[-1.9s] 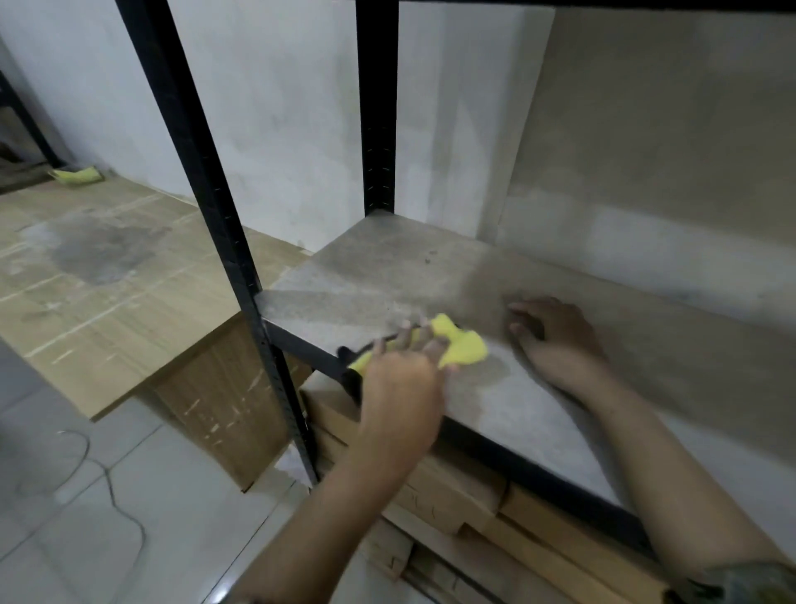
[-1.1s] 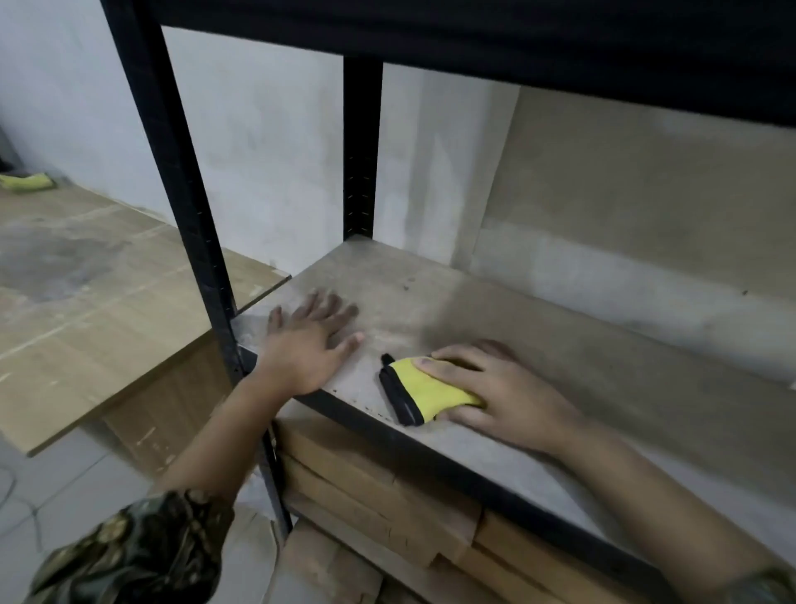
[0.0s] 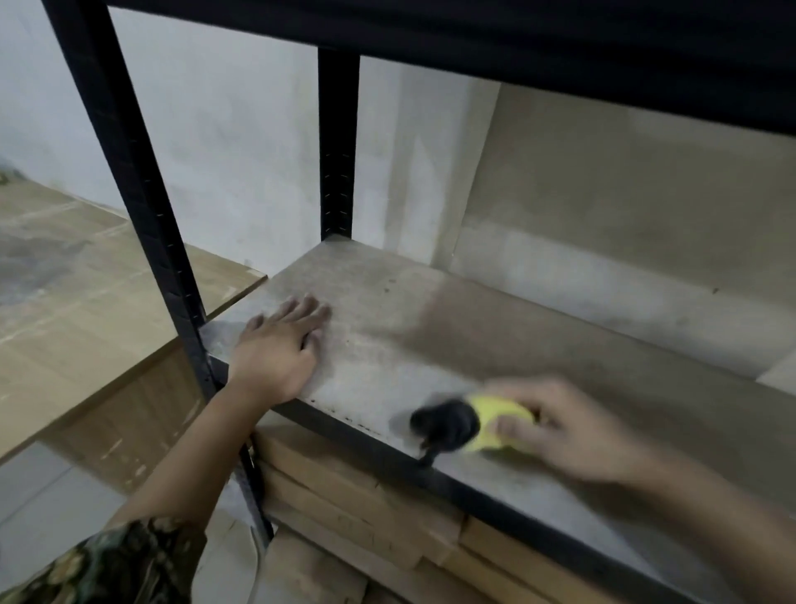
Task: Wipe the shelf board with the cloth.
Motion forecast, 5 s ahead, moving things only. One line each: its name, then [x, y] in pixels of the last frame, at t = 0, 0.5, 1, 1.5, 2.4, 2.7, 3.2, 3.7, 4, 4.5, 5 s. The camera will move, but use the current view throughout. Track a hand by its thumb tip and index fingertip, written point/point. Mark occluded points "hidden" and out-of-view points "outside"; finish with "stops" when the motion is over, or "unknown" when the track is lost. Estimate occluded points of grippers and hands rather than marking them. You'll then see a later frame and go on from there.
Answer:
yellow cloth with black trim: [475, 423] [493, 302] [496, 493] [602, 304] [533, 306] [444, 350] [561, 292] [396, 342] [384, 449] [498, 306] [338, 253]
left hand: [318, 327]/[330, 300] [392, 353]/[390, 319] [404, 358]/[392, 320] [407, 359]/[394, 322] [345, 332]/[346, 303] [345, 329]/[348, 304] [339, 326]/[346, 303] [328, 319]/[344, 304] [329, 320]/[345, 304] [307, 337]/[303, 293] [284, 325]/[296, 291]
right hand: [473, 417]/[451, 413] [478, 303]/[479, 286] [490, 512]/[458, 483] [598, 306]/[603, 299] [512, 289]/[519, 288] [426, 355]/[420, 344] [574, 264]/[570, 276] [375, 351]/[364, 331] [377, 440]/[356, 440] [479, 284]/[484, 286] [317, 248]/[320, 250]

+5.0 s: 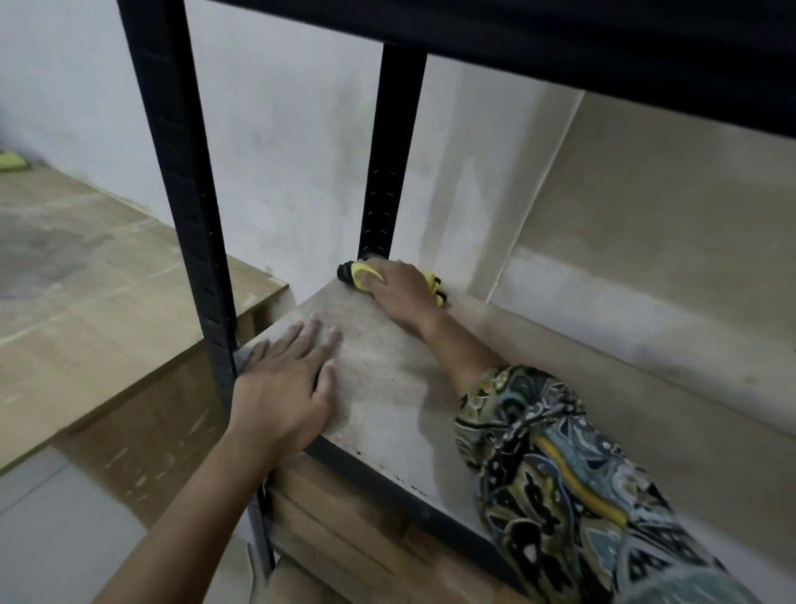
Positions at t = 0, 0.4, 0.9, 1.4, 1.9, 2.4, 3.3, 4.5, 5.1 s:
yellow cloth with black trim: [381, 278] [413, 407] [702, 502] [644, 388] outside outside outside outside outside
left hand: [331, 362]/[339, 319] [325, 366]/[336, 324] [414, 385]/[407, 335] [515, 441]/[501, 386] [518, 440]/[503, 393] [705, 531]/[671, 462] [665, 506]/[640, 459] outside outside
right hand: [360, 271]/[361, 272] [401, 417]/[375, 393] [709, 444]/[682, 460] [625, 378]/[619, 359] outside outside outside/[723, 603] outside outside

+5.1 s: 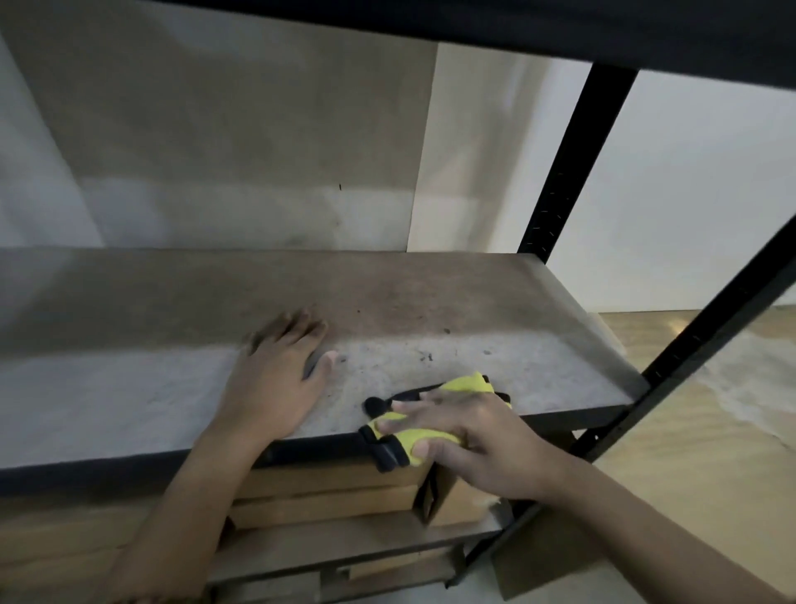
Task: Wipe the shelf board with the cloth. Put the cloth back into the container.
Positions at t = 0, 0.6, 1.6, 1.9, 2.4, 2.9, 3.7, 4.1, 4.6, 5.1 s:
yellow cloth with black trim: [425, 426] [578, 256] [489, 423] [569, 255] [544, 290] [560, 382] [517, 424] [629, 587] outside [738, 462]
left hand: [334, 346]/[325, 315] [401, 349]/[393, 310] [389, 347]/[393, 315] [392, 353]/[394, 316] [393, 354]/[395, 316] [390, 347]/[392, 316] [400, 377]/[407, 340] [543, 541]/[566, 528] [759, 583]/[766, 553] [676, 431]/[668, 408]
right hand: [407, 433]/[385, 425] [583, 245]/[574, 269] [472, 438]/[445, 428] [590, 223]/[573, 214] [542, 294]/[544, 282] [517, 403]/[528, 386] [513, 398]/[536, 380] [646, 554]/[672, 565] outside [745, 444]/[753, 445]

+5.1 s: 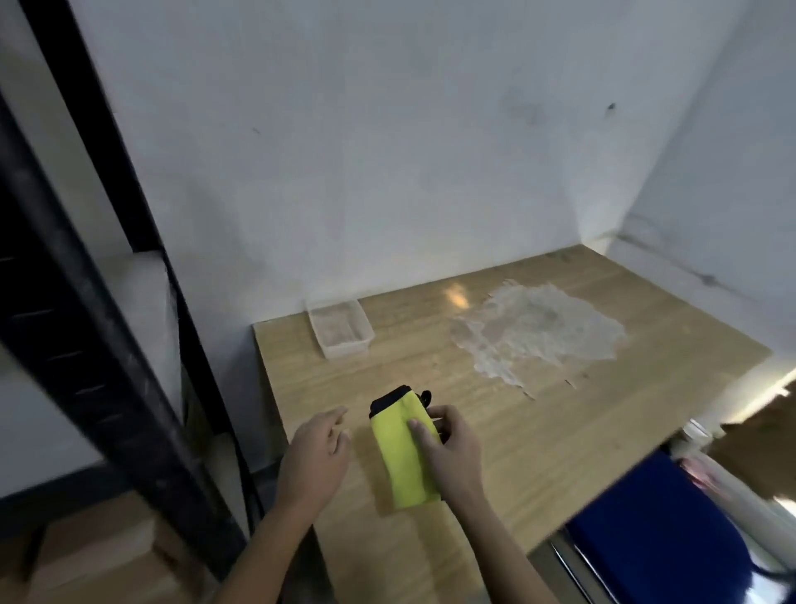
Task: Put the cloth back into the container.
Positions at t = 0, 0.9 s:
yellow cloth with black trim: [405, 446] [336, 319]
left hand: [345, 429]/[346, 401] [316, 330]/[304, 320]
right hand: [412, 422]/[421, 420] [338, 300]/[341, 290]

